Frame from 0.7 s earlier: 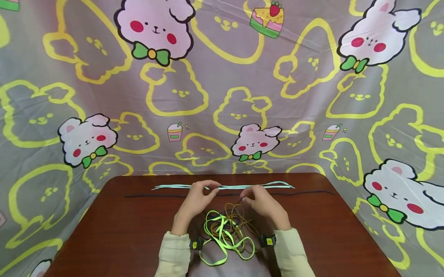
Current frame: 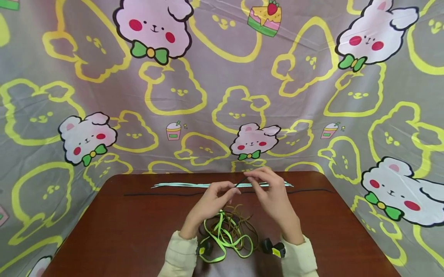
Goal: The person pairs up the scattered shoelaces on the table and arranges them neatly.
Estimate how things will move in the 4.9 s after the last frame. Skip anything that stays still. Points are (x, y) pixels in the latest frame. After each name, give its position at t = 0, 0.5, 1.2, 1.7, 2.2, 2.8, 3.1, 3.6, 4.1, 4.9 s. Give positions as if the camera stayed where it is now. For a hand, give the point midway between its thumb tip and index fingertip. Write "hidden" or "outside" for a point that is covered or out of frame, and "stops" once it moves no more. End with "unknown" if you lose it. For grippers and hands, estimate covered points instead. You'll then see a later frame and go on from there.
dark navy shoelace: (216, 217) (211, 213) (209, 186) (216, 181) (218, 176) (223, 172) (225, 171) (226, 171) stops
left hand: (238, 193) (229, 188) (212, 190) (197, 186) (186, 182) (176, 178) (172, 178) (164, 178) (158, 179) (136, 186)
right hand: (246, 178) (266, 171) (290, 165) (301, 165) (307, 164) (321, 163) (324, 164) (331, 165) (333, 161) (340, 161)

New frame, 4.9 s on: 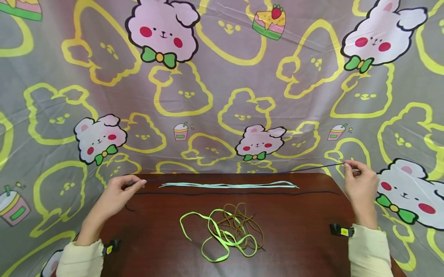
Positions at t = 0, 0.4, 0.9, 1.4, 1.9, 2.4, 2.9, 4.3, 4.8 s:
dark navy shoelace: (232, 175) (232, 189) (237, 193) (238, 193) (236, 194) (235, 200) (235, 198) (234, 194) (236, 193)
left hand: (144, 186) (139, 193) (135, 197) (130, 196) (128, 193) (128, 202) (128, 201) (133, 190) (178, 177)
right hand: (346, 163) (347, 174) (350, 183) (348, 188) (347, 199) (345, 204) (342, 200) (336, 196) (275, 192)

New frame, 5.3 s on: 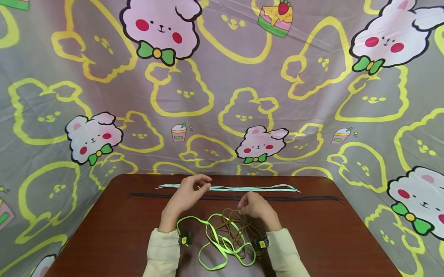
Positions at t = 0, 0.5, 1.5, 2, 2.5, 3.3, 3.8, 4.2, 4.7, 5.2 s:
brown shoelace: (236, 225) (232, 219) (232, 197) (229, 192) (222, 183) (221, 181) (222, 178) (225, 175) (227, 174) (228, 175)
left hand: (211, 184) (228, 197) (219, 200) (207, 192) (182, 177) (170, 176) (162, 174) (169, 172) (165, 170) (163, 168)
right hand: (240, 212) (232, 213) (246, 203) (253, 201) (259, 198) (265, 194) (273, 190) (279, 185) (288, 182) (296, 181)

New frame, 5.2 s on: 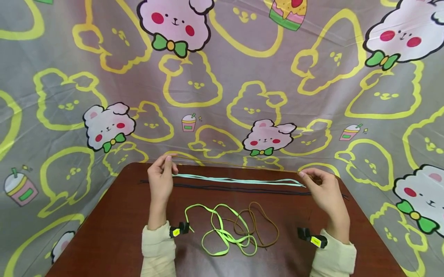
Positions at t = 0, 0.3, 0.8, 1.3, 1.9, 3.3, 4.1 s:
brown shoelace: (234, 166) (238, 168) (241, 171) (245, 173) (243, 181) (240, 193) (240, 193)
left hand: (173, 156) (174, 158) (169, 158) (164, 162) (159, 173) (157, 183) (149, 187)
right hand: (300, 175) (307, 174) (318, 175) (326, 179) (323, 185) (325, 200) (328, 202)

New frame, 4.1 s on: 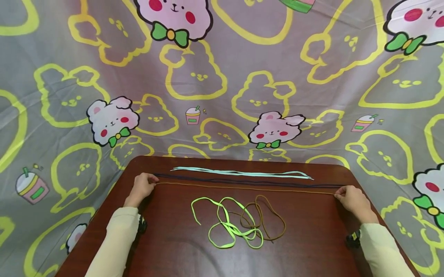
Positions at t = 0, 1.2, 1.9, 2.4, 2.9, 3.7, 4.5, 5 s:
brown shoelace: (261, 219) (261, 219) (261, 219) (261, 219) (260, 219) hidden (254, 215) (253, 211)
left hand: (155, 182) (148, 181) (170, 171) (224, 170) (237, 179) (248, 184) (250, 191) (248, 195)
right hand: (337, 197) (350, 199) (319, 190) (271, 195) (265, 208) unknown

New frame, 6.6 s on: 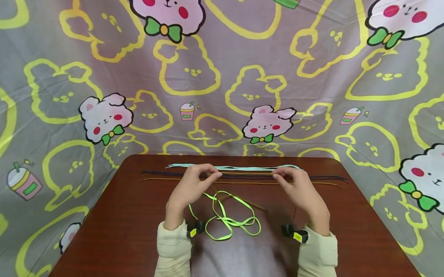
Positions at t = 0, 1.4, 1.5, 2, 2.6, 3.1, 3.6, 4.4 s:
brown shoelace: (246, 174) (243, 169) (243, 169) (245, 179) (243, 186) (242, 187) (241, 192) (240, 188)
left hand: (220, 177) (181, 173) (177, 173) (158, 173) (144, 191) (138, 186) stops
right hand: (273, 177) (316, 168) (320, 167) (336, 171) (343, 184) (347, 194) (349, 197) (347, 193)

